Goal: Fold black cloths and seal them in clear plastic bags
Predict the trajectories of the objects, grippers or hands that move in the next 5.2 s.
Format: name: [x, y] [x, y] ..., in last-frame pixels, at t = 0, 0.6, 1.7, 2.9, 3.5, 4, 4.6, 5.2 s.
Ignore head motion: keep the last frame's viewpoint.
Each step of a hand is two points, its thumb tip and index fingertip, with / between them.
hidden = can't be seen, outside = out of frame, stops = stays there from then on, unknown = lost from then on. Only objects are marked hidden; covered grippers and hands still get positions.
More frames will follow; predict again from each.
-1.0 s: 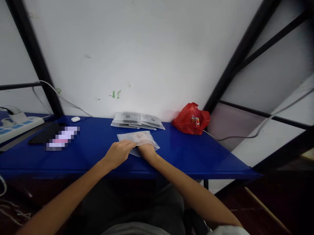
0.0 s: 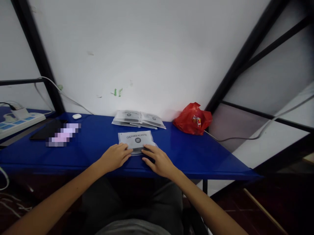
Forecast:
frosted plastic bag with logo: [136, 141] [137, 142] [135, 140] [130, 138] [132, 141] [136, 137] stops
left hand: [130, 155]/[133, 152] [126, 154]/[129, 155] [125, 139]/[125, 140] [118, 135]/[119, 138] [125, 142]/[128, 144] [123, 143]/[125, 140] [114, 145]/[114, 141] [118, 142]/[118, 143]
right hand: [144, 159]/[141, 151] [145, 159]/[142, 154] [137, 142]/[135, 144] [141, 143]/[137, 142] [141, 144]/[137, 145] [155, 146]/[153, 141] [158, 150]/[156, 144] [155, 142]/[154, 143]

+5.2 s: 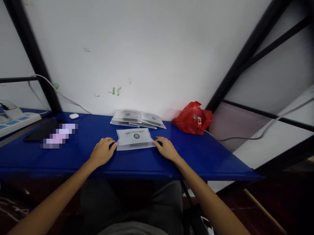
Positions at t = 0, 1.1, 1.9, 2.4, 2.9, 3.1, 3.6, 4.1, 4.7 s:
frosted plastic bag with logo: [135, 138] [142, 112] [141, 116] stops
left hand: [117, 143]/[116, 143] [129, 110]/[130, 111] [142, 118]/[139, 112] [134, 122]/[132, 115] [129, 136]/[130, 134] stops
right hand: [154, 142]/[153, 143] [157, 116]/[156, 118] [144, 119]/[145, 114] [146, 125]/[147, 119] [146, 138]/[145, 134] [146, 138]/[145, 134] [148, 138]/[145, 135] [147, 138]/[145, 135] [147, 127]/[146, 123]

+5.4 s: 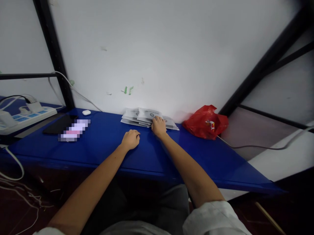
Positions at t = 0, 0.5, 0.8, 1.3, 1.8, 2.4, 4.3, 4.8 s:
frosted plastic bag with logo: [150, 116] [150, 116] [150, 119] [147, 137] [142, 137] [134, 137] [150, 146] [150, 147]
left hand: [139, 136]/[140, 135] [138, 135]/[141, 132] [137, 132]/[139, 126] [144, 147]/[145, 145] [130, 140]/[131, 142] [148, 149]/[147, 148] [144, 136]/[144, 136] [135, 132]/[137, 133]
right hand: [153, 124]/[153, 121] [153, 123]/[151, 123] [152, 127]/[150, 126] [152, 147]/[149, 147] [160, 146]/[156, 144] [150, 147]/[146, 148] unknown

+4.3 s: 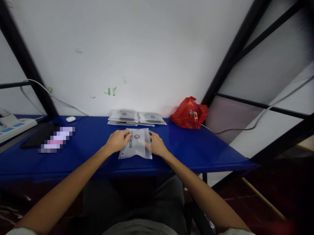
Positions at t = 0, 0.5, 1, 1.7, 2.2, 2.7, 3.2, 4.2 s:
frosted plastic bag with logo: [136, 144] [138, 145] [131, 149] [100, 144] [89, 140] stops
black cloth: hidden [141, 140] [144, 137] [151, 138] [140, 139] [140, 139] [140, 138] [131, 144]
left hand: [130, 134]/[130, 135] [122, 132]/[125, 133] [112, 136]/[114, 139] [119, 143]/[118, 139] [111, 140]/[115, 135] [120, 141]/[118, 135] [151, 144]/[143, 141] [128, 149]/[123, 142]

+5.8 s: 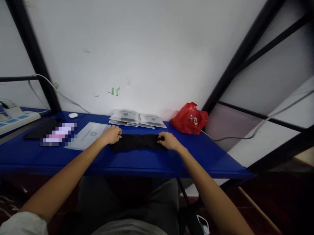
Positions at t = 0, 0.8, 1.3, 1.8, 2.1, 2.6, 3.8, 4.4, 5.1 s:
black cloth: [138, 142] [138, 138] [140, 140] [140, 144] [140, 136] [141, 144] [140, 140] stops
left hand: [120, 135]/[121, 136] [125, 143]/[126, 139] [121, 141]/[122, 138] [125, 150]/[123, 145] [123, 133]/[123, 133] [132, 142]/[128, 135] [127, 138]/[125, 133] [126, 138]/[125, 133] [127, 137]/[128, 134]
right hand: [159, 141]/[157, 138] [151, 134]/[151, 130] [158, 147]/[156, 145] [152, 150]/[152, 144] [153, 138]/[153, 137] [155, 142]/[158, 137] [154, 139]/[154, 135] [156, 139]/[154, 133] [154, 139]/[152, 137]

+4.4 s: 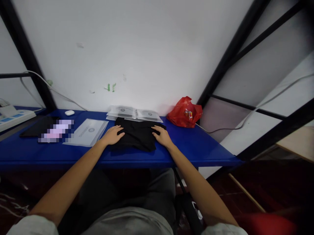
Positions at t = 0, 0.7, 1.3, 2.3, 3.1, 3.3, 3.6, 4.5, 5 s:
left hand: [124, 133]/[123, 129] [125, 132]/[126, 129] [114, 147]/[118, 148] [116, 137]/[114, 139] [118, 144]/[120, 139] [114, 142]/[117, 143] [112, 137]/[112, 141] [119, 138]/[118, 134] [120, 145]/[111, 147]
right hand: [153, 133]/[151, 128] [151, 133]/[149, 131] [153, 150]/[150, 149] [152, 141]/[152, 144] [151, 144]/[149, 140] [152, 143]/[149, 141] [154, 142]/[151, 143] [151, 134]/[152, 129] [153, 132]/[154, 127]

